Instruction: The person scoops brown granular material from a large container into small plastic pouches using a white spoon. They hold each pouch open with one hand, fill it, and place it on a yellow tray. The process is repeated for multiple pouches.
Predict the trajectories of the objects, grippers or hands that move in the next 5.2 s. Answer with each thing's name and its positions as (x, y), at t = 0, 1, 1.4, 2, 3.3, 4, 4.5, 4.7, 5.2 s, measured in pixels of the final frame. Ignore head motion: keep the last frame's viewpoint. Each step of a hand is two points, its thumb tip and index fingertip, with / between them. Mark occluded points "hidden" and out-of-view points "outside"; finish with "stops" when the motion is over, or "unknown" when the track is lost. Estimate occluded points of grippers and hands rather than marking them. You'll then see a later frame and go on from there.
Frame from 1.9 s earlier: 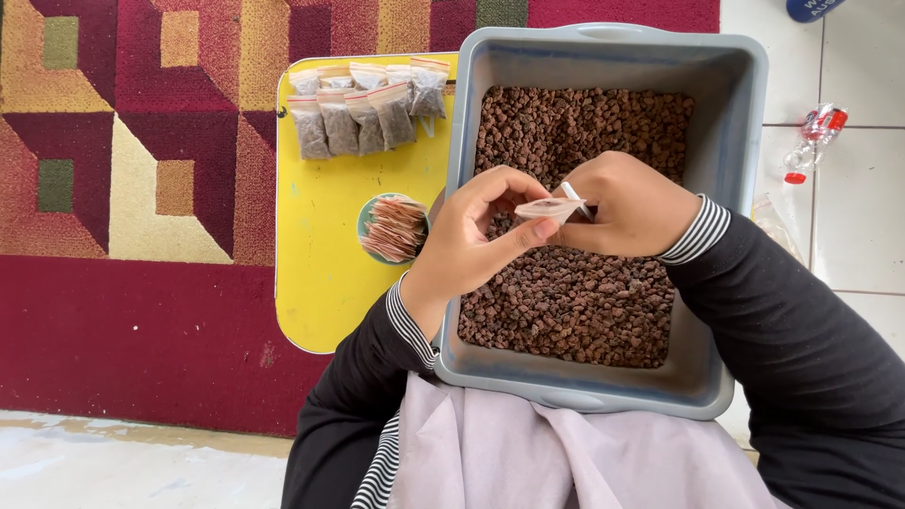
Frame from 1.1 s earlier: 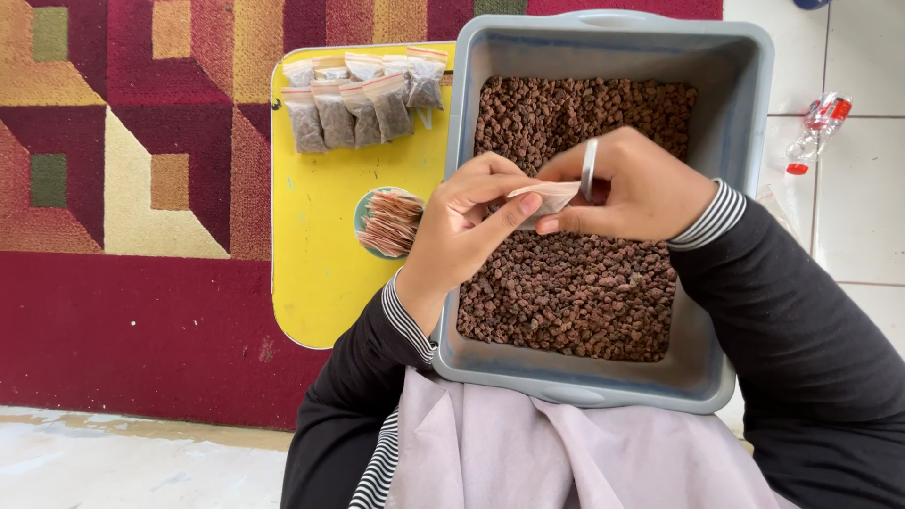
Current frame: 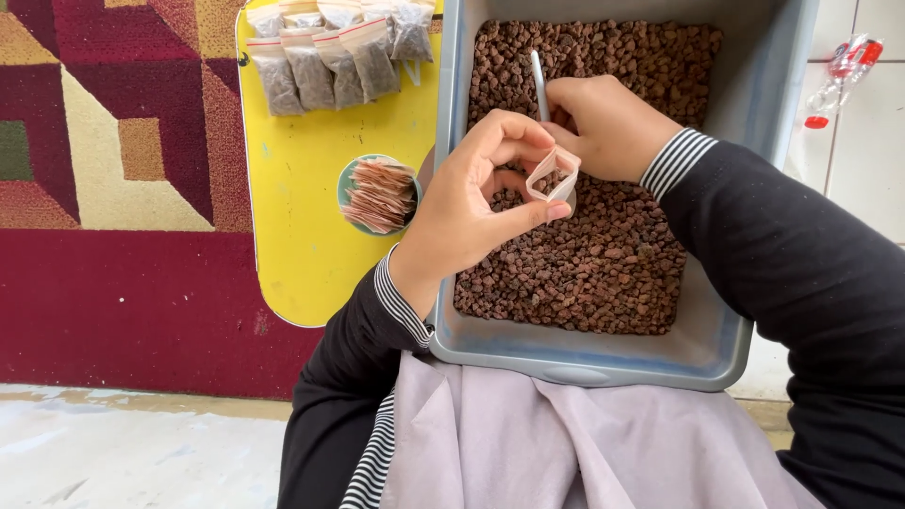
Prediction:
white plastic spoon: (542, 96) (539, 119) (551, 87) (564, 76) (598, 79) (675, 88) (747, 100) (690, 81) (561, 197)
small clear zip pouch: (553, 177) (552, 179) (551, 180) (550, 178) (548, 202) (565, 223) (558, 199) (551, 184) (534, 177)
left hand: (567, 201)/(544, 155) (569, 207)/(548, 153) (567, 206)/(549, 154) (568, 203)/(547, 154) (570, 215)/(554, 172) (583, 254)/(580, 184) (572, 213)/(564, 174) (555, 187)/(552, 154) (527, 164)/(538, 136)
right hand: (537, 125)/(560, 136) (528, 157)/(544, 140) (537, 108)/(558, 122) (546, 85)/(567, 99) (593, 31)/(590, 50) (701, 36)/(674, 60) (781, 74)/(735, 78) (674, 65)/(646, 72) (520, 227)/(523, 199)

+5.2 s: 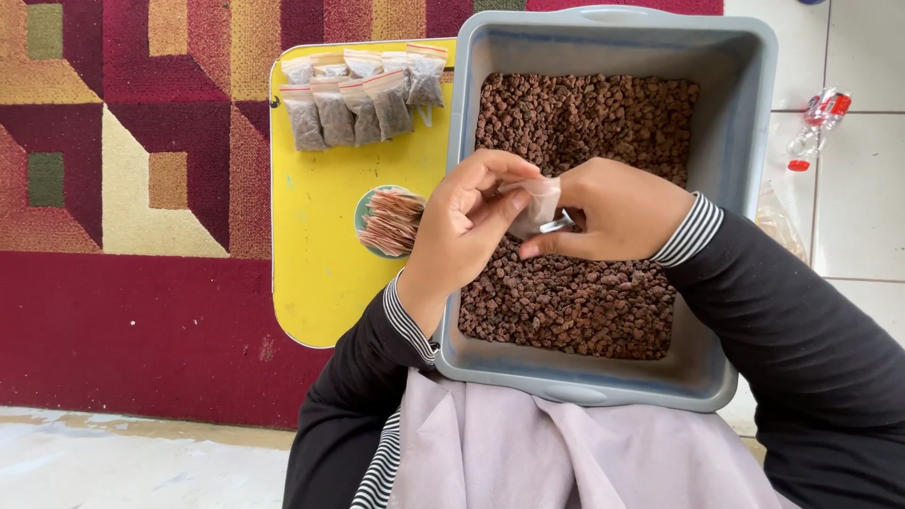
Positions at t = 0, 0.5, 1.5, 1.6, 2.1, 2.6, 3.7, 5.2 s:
white plastic spoon: (557, 223) (571, 214) (568, 213) (569, 215) (572, 211) (595, 168) (595, 179) (623, 136)
small clear zip pouch: (532, 205) (538, 197) (547, 197) (545, 203) (535, 201) (526, 205) (564, 239) (561, 255)
left hand: (525, 193)/(535, 169) (550, 217)/(541, 186) (557, 219)/(560, 192) (557, 223)/(557, 194) (561, 223)/(564, 190) (547, 217)/(525, 209) (582, 268)/(579, 230) (581, 286)/(568, 251)
right hand: (521, 249)/(523, 225) (527, 240)/(546, 229) (537, 234)/(554, 228) (543, 228)/(556, 228) (533, 237)/(551, 231) (552, 207)/(549, 184) (580, 169)/(591, 170) (609, 97)/(624, 103)

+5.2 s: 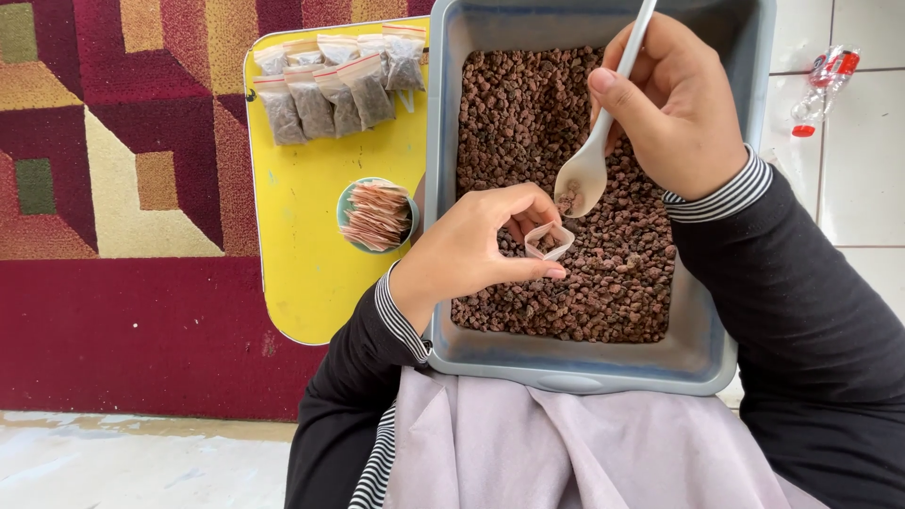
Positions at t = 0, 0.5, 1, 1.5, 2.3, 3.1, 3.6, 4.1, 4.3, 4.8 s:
white plastic spoon: (608, 113) (610, 112) (636, 148) (634, 125) (605, 154) (613, 156) (606, 162) (620, 144) (634, 141) (621, 129)
small clear zip pouch: (547, 243) (546, 242) (548, 241) (540, 209) (539, 197) (530, 204) (538, 188) (531, 171) (536, 164) (531, 148)
left hand: (568, 275)/(554, 239) (569, 273)/(555, 239) (568, 273)/(549, 231) (540, 202)/(563, 173) (525, 194)/(531, 188) (516, 189)/(515, 193) (535, 193)/(528, 196) (516, 165)/(516, 173) (527, 171)/(526, 167) (531, 150)/(536, 151)
right hand: (591, 72)/(608, 77) (601, 59)/(615, 71) (619, 137)/(626, 133) (614, 111)/(591, 143) (546, 193)/(560, 193) (550, 188)/(557, 186) (560, 188)/(558, 177) (563, 170)/(564, 156) (574, 157)/(576, 161) (557, 154)/(551, 147)

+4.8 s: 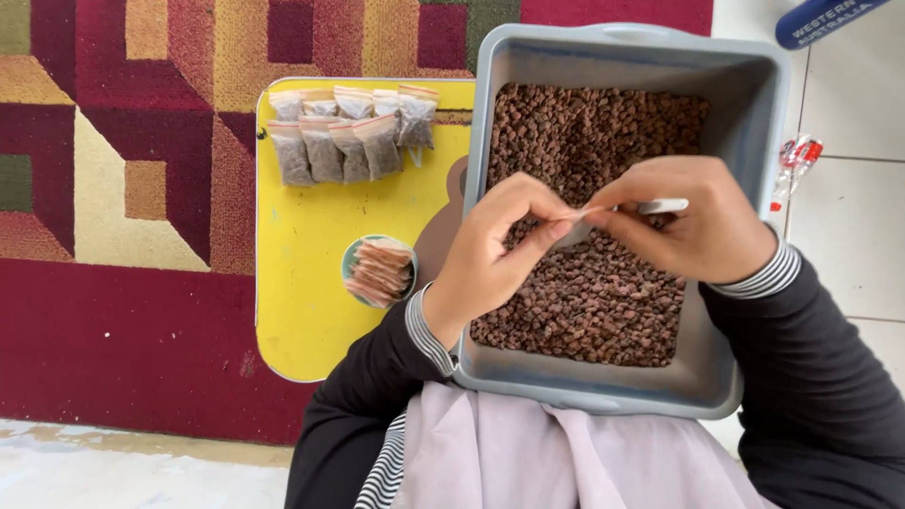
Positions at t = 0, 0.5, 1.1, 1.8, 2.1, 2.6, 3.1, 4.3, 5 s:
white plastic spoon: (653, 206) (543, 120) (440, 65) (448, 75) (442, 71) (442, 88) (398, 165) (424, 191) (477, 144)
small clear zip pouch: (573, 226) (485, 166) (410, 133) (431, 148) (428, 146) (429, 147) (436, 150) stops
small clear zip pouch: hidden hidden hidden hidden hidden hidden hidden (390, 231) (419, 208)
left hand: (567, 222)/(571, 223) (457, 187)/(447, 161) (384, 139)/(379, 124) (376, 153)/(388, 130) (379, 145)/(386, 129) (379, 147)/(375, 125) (347, 159)/(354, 165) (392, 245)/(395, 230) (394, 240)/(393, 234)
right hand: (587, 223)/(582, 215) (497, 133)/(507, 134) (417, 112)/(431, 106) (434, 101)/(451, 112) (425, 93)/(449, 102) (434, 111)/(437, 128) (382, 206)/(393, 202) (398, 218)/(401, 220) (445, 191)/(459, 188)

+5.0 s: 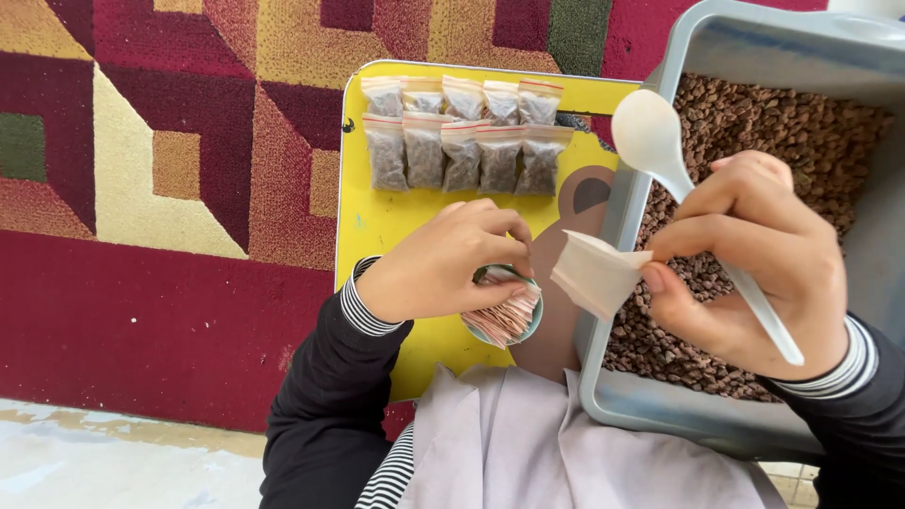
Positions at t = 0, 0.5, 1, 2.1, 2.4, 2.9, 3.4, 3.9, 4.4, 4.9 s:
white plastic spoon: (697, 212) (846, 284) outside (886, 325) (896, 368) (890, 353) outside (787, 252) (704, 277) (773, 250)
small clear zip pouch: (598, 274) (722, 345) (842, 365) (807, 363) (802, 371) (827, 422) (812, 403) (832, 395) (834, 360) (853, 404)
left hand: (527, 289)/(521, 279) (689, 343)/(675, 309) (835, 385)/(773, 375) (795, 381)/(759, 391) (789, 387)/(750, 396) (822, 439)/(765, 435) (827, 415)/(769, 402) (844, 493)/(841, 391) (808, 393)/(842, 306) (854, 430)/(798, 424)
right hand: (646, 265)/(653, 257) (784, 352)/(778, 328) (880, 367)/(864, 340) (860, 361)/(809, 326) (850, 391)/(816, 366) (849, 367)/(835, 318) (894, 310)/(883, 301) (783, 229)/(768, 241) (690, 305)/(695, 304) (772, 208)/(754, 237)

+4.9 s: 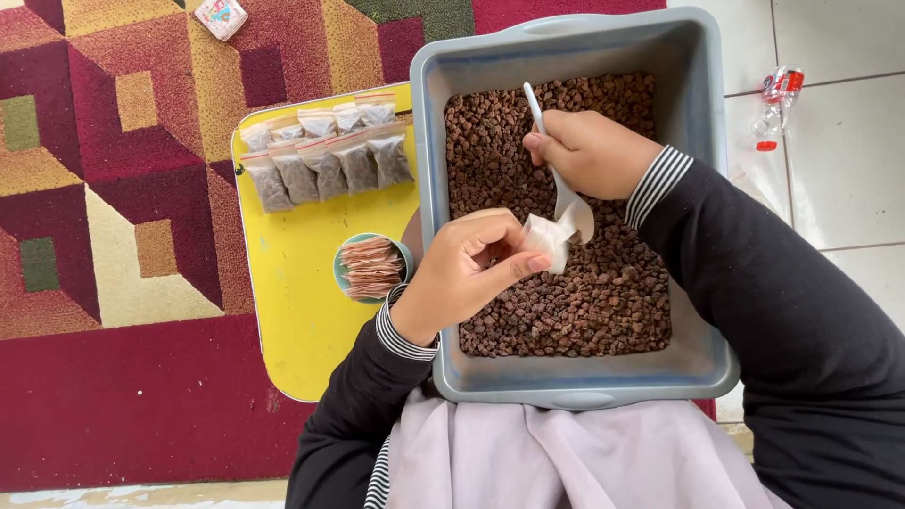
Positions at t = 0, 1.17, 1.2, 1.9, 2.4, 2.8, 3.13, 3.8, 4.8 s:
white plastic spoon: (553, 164) (594, 165) (586, 172) (544, 182) (613, 115) (550, 147) (536, 173) (534, 192) (593, 147)
small clear zip pouch: (549, 240) (515, 260) (509, 259) (529, 232) (529, 235) (528, 235) (532, 239) (532, 228) (545, 263)
left hand: (548, 258)/(526, 271) (562, 279)/(497, 247) (563, 277)/(496, 245) (543, 245)/(539, 215) (545, 245)/(538, 233) (547, 248)/(533, 225) (551, 252)/(535, 233) (550, 257)/(535, 210) (558, 286)/(544, 253)
right hand: (532, 130)/(539, 158) (603, 133)/(563, 150) (593, 149)/(556, 163) (528, 204)/(518, 205) (657, 81)/(624, 88) (534, 125)/(546, 149) (523, 161)/(538, 182) (527, 202)/(544, 214) (611, 68)/(587, 121)

